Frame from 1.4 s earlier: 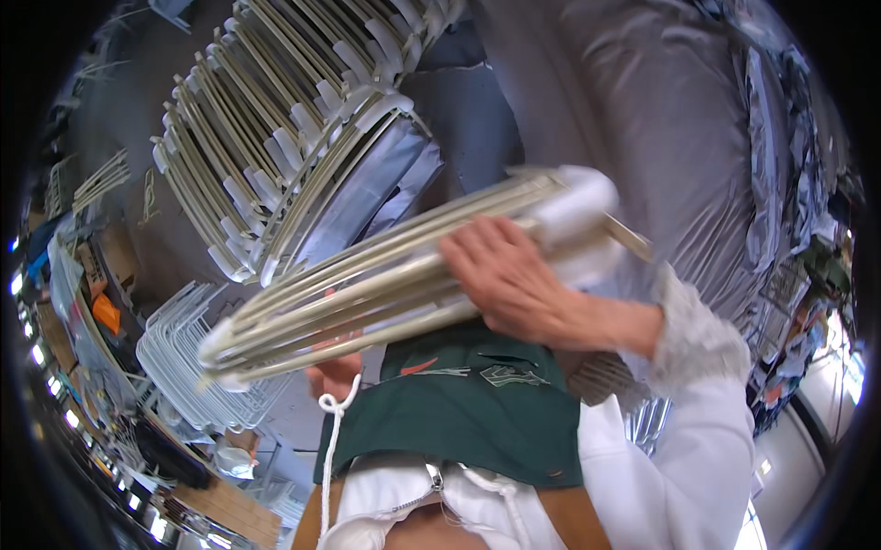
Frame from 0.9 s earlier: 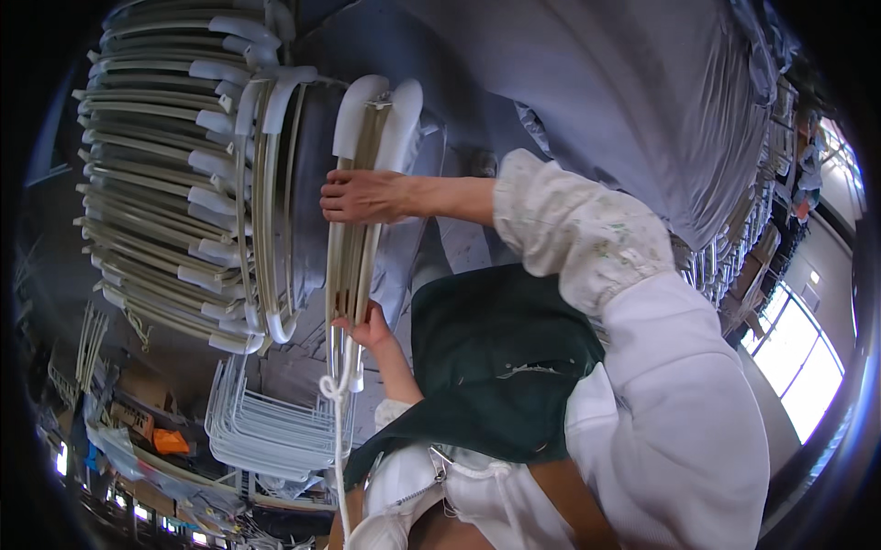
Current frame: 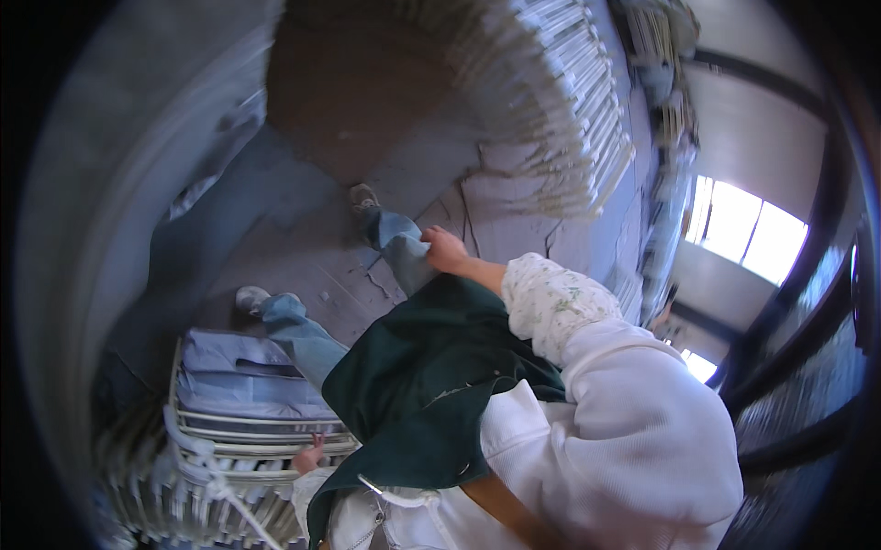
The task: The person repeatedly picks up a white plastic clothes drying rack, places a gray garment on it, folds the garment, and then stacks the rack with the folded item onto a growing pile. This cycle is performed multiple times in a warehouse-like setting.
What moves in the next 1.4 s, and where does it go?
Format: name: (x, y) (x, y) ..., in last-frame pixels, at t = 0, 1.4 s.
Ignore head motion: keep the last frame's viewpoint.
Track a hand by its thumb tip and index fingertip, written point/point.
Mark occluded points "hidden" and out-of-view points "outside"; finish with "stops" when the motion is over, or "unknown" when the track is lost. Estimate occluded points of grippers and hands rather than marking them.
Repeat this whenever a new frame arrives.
left hand: (288, 441)/(297, 437) (547, 182)/(540, 180)
right hand: (429, 251)/(422, 241) (611, 205)/(609, 203)

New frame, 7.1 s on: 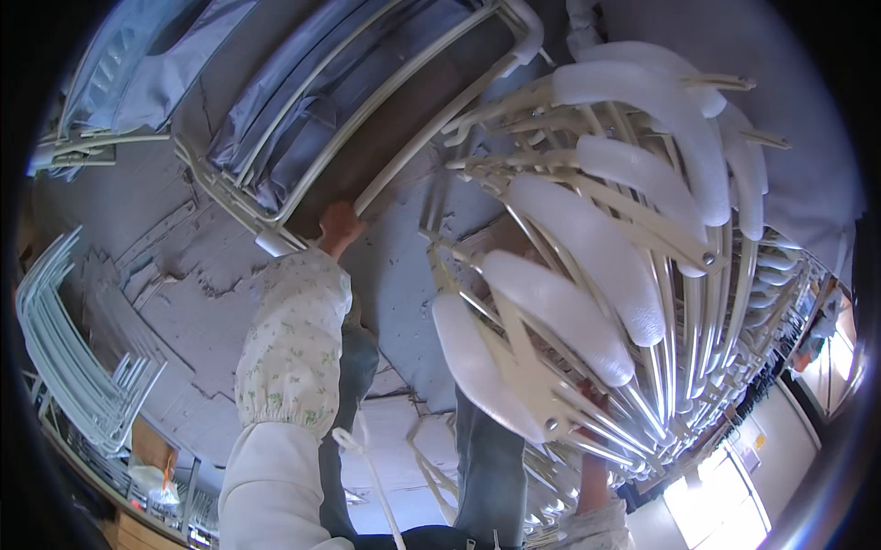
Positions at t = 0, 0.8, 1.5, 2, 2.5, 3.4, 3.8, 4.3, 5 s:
folded white rack with gray fabric: (365, 117) outside (208, 13) outside hidden hidden hidden hidden hidden
white tubular rack frame with padded corners: hidden (549, 396) (564, 354) (539, 392) (497, 413) outside hidden hidden hidden
bunch of folded white rack frames: hidden (647, 263) (647, 263) (647, 263) (660, 279) (740, 334) hidden hidden hidden
left hand: (373, 220)/(356, 211) (126, 108)/(134, 118) unknown

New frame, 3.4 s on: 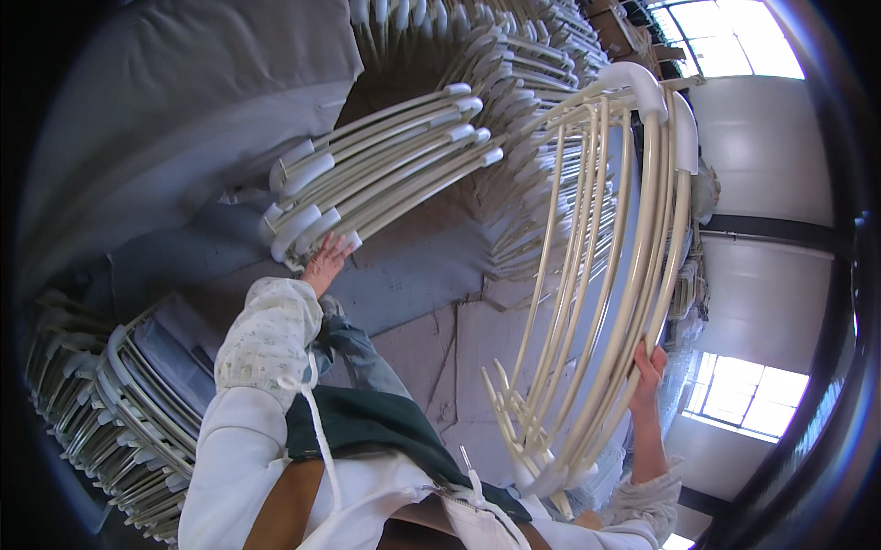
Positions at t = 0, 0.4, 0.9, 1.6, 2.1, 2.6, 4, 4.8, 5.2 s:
white tubular rack frame with padded corners: (606, 282) (605, 260) (367, 158) (125, 129) (147, 125) (144, 133) (159, 105) stops
bunch of folded white rack frames: (385, 165) (351, 181) stops
gray fabric cover: hidden hidden hidden hidden hidden hidden hidden (82, 194) (92, 166)
left hand: (328, 264)/(342, 253) (376, 265)/(359, 222) (138, 229)/(168, 217) (59, 175)/(66, 177) unknown
right hand: (639, 342)/(633, 342) (663, 421)/(649, 414) outside/(636, 347) unknown

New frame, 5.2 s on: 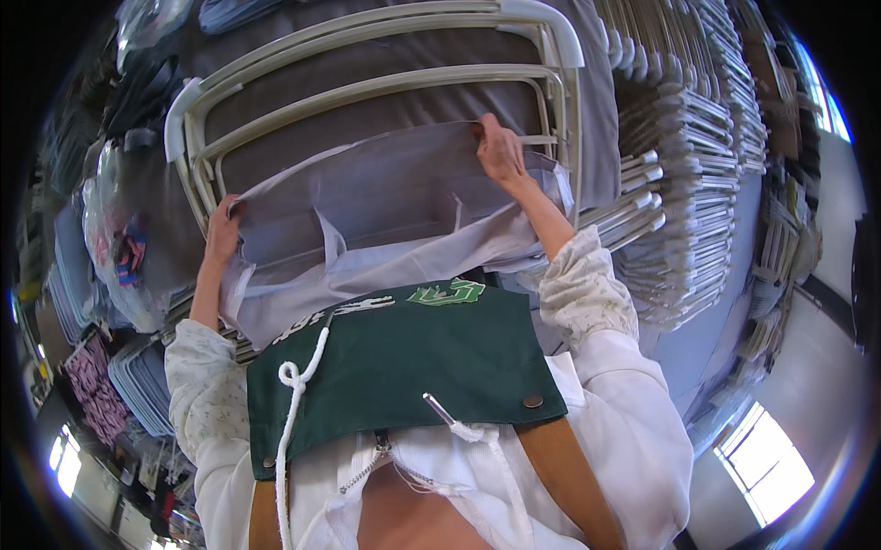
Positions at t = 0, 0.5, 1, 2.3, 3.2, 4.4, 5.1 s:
gray fabric cover: (385, 220) (341, 227) (323, 223) (301, 238) (284, 220) (287, 219) (329, 214)
left hand: (241, 210)/(242, 201) (244, 196)/(241, 213) (385, 160)/(396, 162) (362, 210)/(347, 190) (230, 235)/(256, 206) (259, 213)/(251, 202) (251, 197)/(252, 195)
right hand: (486, 135)/(482, 128) (375, 162)/(381, 149) (386, 168)/(390, 162) (268, 188)/(255, 186) (279, 202)/(266, 200) (251, 188)/(249, 186) (262, 191)/(270, 175)

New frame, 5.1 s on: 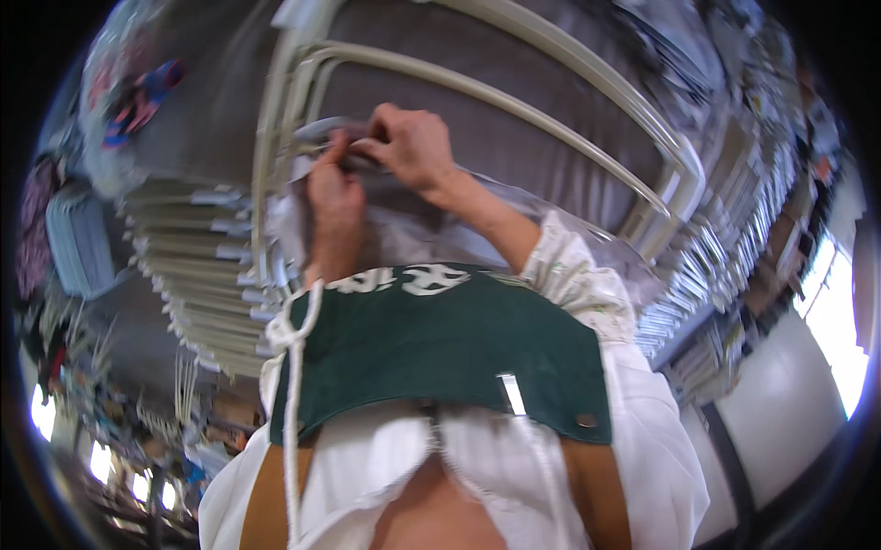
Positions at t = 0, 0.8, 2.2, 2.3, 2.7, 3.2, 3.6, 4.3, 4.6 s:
gray fabric cover: (440, 227) (496, 250) (542, 251) (541, 253) (479, 240) (478, 240) (471, 233) (477, 237) (519, 206)
left hand: (337, 136)/(337, 131) (565, 209)/(564, 205) (619, 245)/(613, 243) (612, 240)/(608, 241) (567, 240)/(569, 228) (349, 165)/(344, 156) (350, 159)/(341, 150) (334, 118)/(336, 111) (384, 81)/(382, 73)
right hand: (368, 149)/(386, 135) (621, 242)/(628, 238) (635, 256)/(640, 253) (637, 259)/(643, 251) (607, 256)/(608, 240) (613, 243)/(616, 231) (560, 218)/(567, 214) (542, 284)/(544, 270) (629, 258)/(635, 250)

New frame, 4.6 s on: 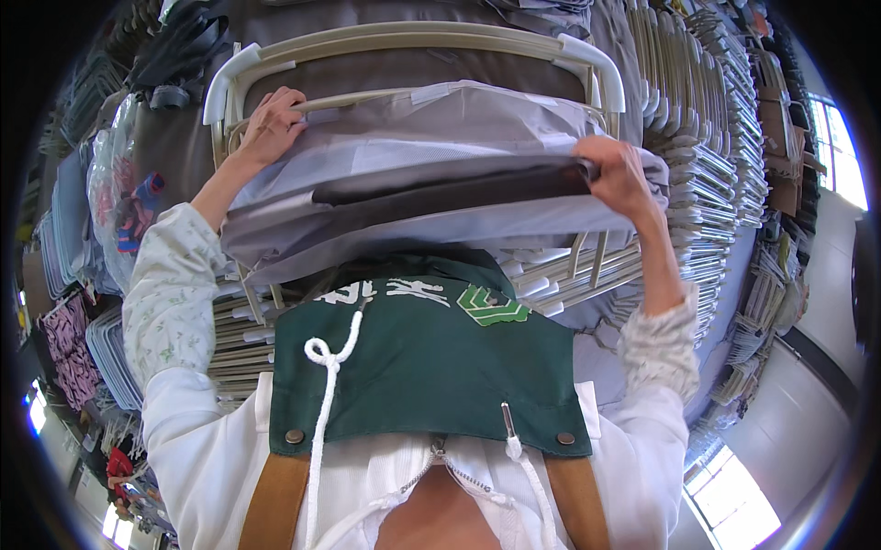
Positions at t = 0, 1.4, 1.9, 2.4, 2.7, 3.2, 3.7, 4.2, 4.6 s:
gray fabric cover: (434, 172) (433, 155) (439, 167) (468, 172) (469, 173) (493, 162) (520, 164) (530, 161) (522, 155)
left hand: (298, 128)/(294, 123) (384, 84)/(388, 57) (441, 113)/(438, 114) (435, 118)/(434, 116) (432, 123)/(426, 121) (462, 117)/(465, 110) (537, 133)/(526, 130) (606, 153)/(611, 125) (597, 193)/(605, 183)
right hand: (574, 173)/(572, 160) (465, 85)/(459, 77) (487, 143)/(474, 127) (518, 102)/(507, 96) (550, 97)/(539, 90) (602, 128)/(589, 116) (587, 127)/(580, 122) (608, 126)/(599, 120) (604, 153)/(599, 136)

